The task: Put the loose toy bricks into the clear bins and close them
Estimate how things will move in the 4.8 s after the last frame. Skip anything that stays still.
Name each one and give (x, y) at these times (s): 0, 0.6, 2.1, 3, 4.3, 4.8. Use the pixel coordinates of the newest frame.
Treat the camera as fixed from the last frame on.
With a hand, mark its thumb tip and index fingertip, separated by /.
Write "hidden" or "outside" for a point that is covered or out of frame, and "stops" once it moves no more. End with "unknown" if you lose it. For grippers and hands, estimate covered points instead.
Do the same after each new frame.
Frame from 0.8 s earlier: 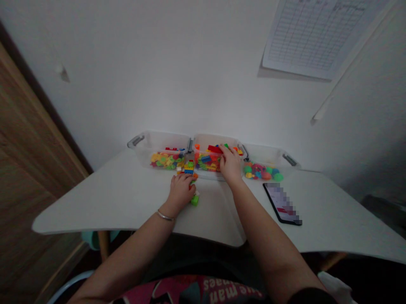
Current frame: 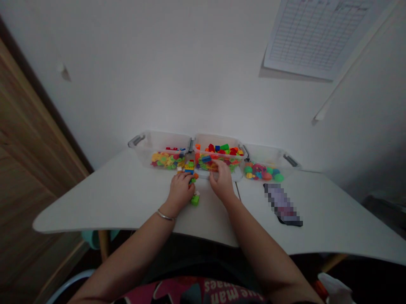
light blue brick: hidden (194, 179) (206, 180) (232, 152) (226, 148) (226, 148)
long red brick: hidden (187, 177) (197, 183) (199, 183) (203, 184) (205, 184)
right hand: (213, 173)/(211, 161) (209, 185)/(204, 176) (211, 186)/(208, 179) (233, 158)/(232, 150) (209, 185)/(207, 179) (211, 188)/(206, 182)

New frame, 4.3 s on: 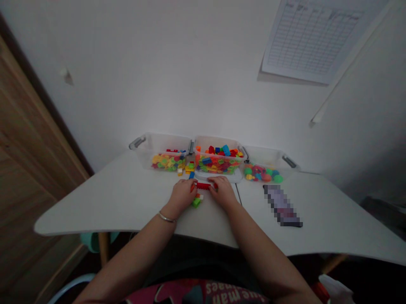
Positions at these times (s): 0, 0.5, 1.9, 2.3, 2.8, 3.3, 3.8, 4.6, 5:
long red brick: (203, 186) (205, 185) (217, 150) hidden hidden hidden hidden hidden hidden
dark blue brick: (192, 176) (192, 176) (192, 176) (192, 175) (193, 174) (193, 179) (193, 184) (194, 186) (195, 188)
bunch of mostly yellow bricks: (187, 169) (187, 169) (187, 169) (187, 169) (187, 167) hidden hidden hidden (190, 180)
left hand: (195, 187)/(196, 182) (196, 189)/(199, 183) (197, 190)/(201, 185) (195, 187)/(198, 179) (195, 177)/(194, 166) (194, 170)/(194, 164) (193, 172)/(193, 168) (195, 175)/(194, 175) (187, 174)/(190, 170)
right hand: (210, 187)/(207, 180) (212, 189)/(207, 183) (215, 164)/(212, 153) (218, 181)/(215, 174) (216, 188)/(212, 179) stops

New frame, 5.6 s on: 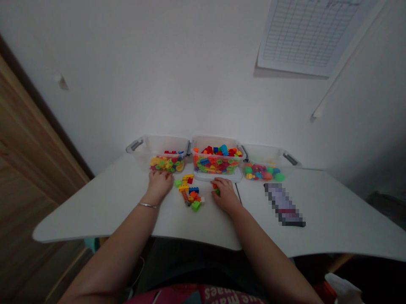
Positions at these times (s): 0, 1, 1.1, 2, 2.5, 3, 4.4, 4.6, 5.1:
dark blue brick: (193, 190) (194, 190) (196, 190) (208, 185) stops
lime green brick: (196, 205) (198, 204) (203, 201) (210, 197) (214, 195) stops
bunch of mostly yellow bricks: (185, 184) (190, 198) (195, 194) (203, 190) stops
left hand: (171, 175)/(171, 176) (193, 183)/(196, 183) (194, 182)/(198, 182) (205, 200)/(206, 182) (199, 209)/(200, 182) (207, 195)/(208, 178) (202, 186)/(206, 182) stops
right hand: (214, 191)/(211, 182) (192, 206)/(191, 196) (197, 201)/(194, 194) (211, 188)/(208, 183) (225, 185)/(220, 180) (226, 189)/(217, 183) (218, 155)/(216, 153) (219, 158)/(216, 151) (219, 187)/(213, 185)

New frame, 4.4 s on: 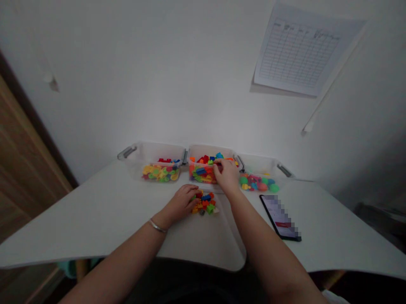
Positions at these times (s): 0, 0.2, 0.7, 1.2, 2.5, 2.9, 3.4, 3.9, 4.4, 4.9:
dark blue brick: (207, 198) (207, 198) (207, 198) (207, 198) (207, 198) (207, 198) (207, 198) (210, 196) (215, 196) (216, 184)
right hand: (215, 165)/(214, 163) (217, 169)/(214, 162) (216, 199)/(209, 197) (220, 201)/(208, 195) (233, 169)/(233, 169) (231, 169)/(227, 166) (218, 193)/(210, 193) (215, 199)/(210, 198) (221, 199)/(218, 195) (221, 187)/(219, 185)

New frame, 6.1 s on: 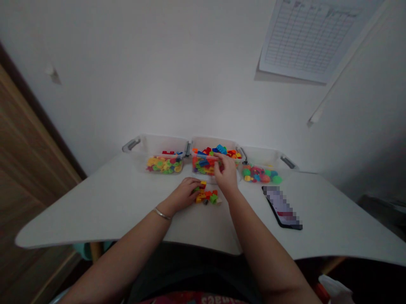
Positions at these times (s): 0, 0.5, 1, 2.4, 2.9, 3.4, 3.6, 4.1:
lime green brick: (214, 198) (214, 195) (214, 192) (221, 159) (214, 153) stops
right hand: (216, 163)/(211, 155) (212, 195)/(209, 184) (214, 196)/(212, 185) (221, 162)/(224, 160) (212, 159)/(212, 150) (226, 178)/(224, 172) (223, 192)/(221, 185) (222, 197)/(221, 191)

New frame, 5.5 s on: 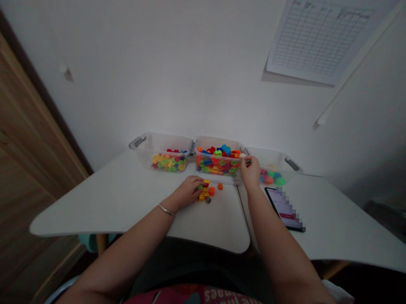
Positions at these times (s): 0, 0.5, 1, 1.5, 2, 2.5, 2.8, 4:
small orange brick: (220, 186) (220, 186) (221, 187) (223, 190) (231, 169) (236, 156) hidden hidden
right hand: (243, 158)/(243, 160) (234, 172)/(233, 167) (222, 192)/(217, 188) (225, 192)/(219, 190) (230, 169)/(230, 167) (232, 155)/(232, 156) (230, 162)/(227, 156) (217, 193)/(213, 187)

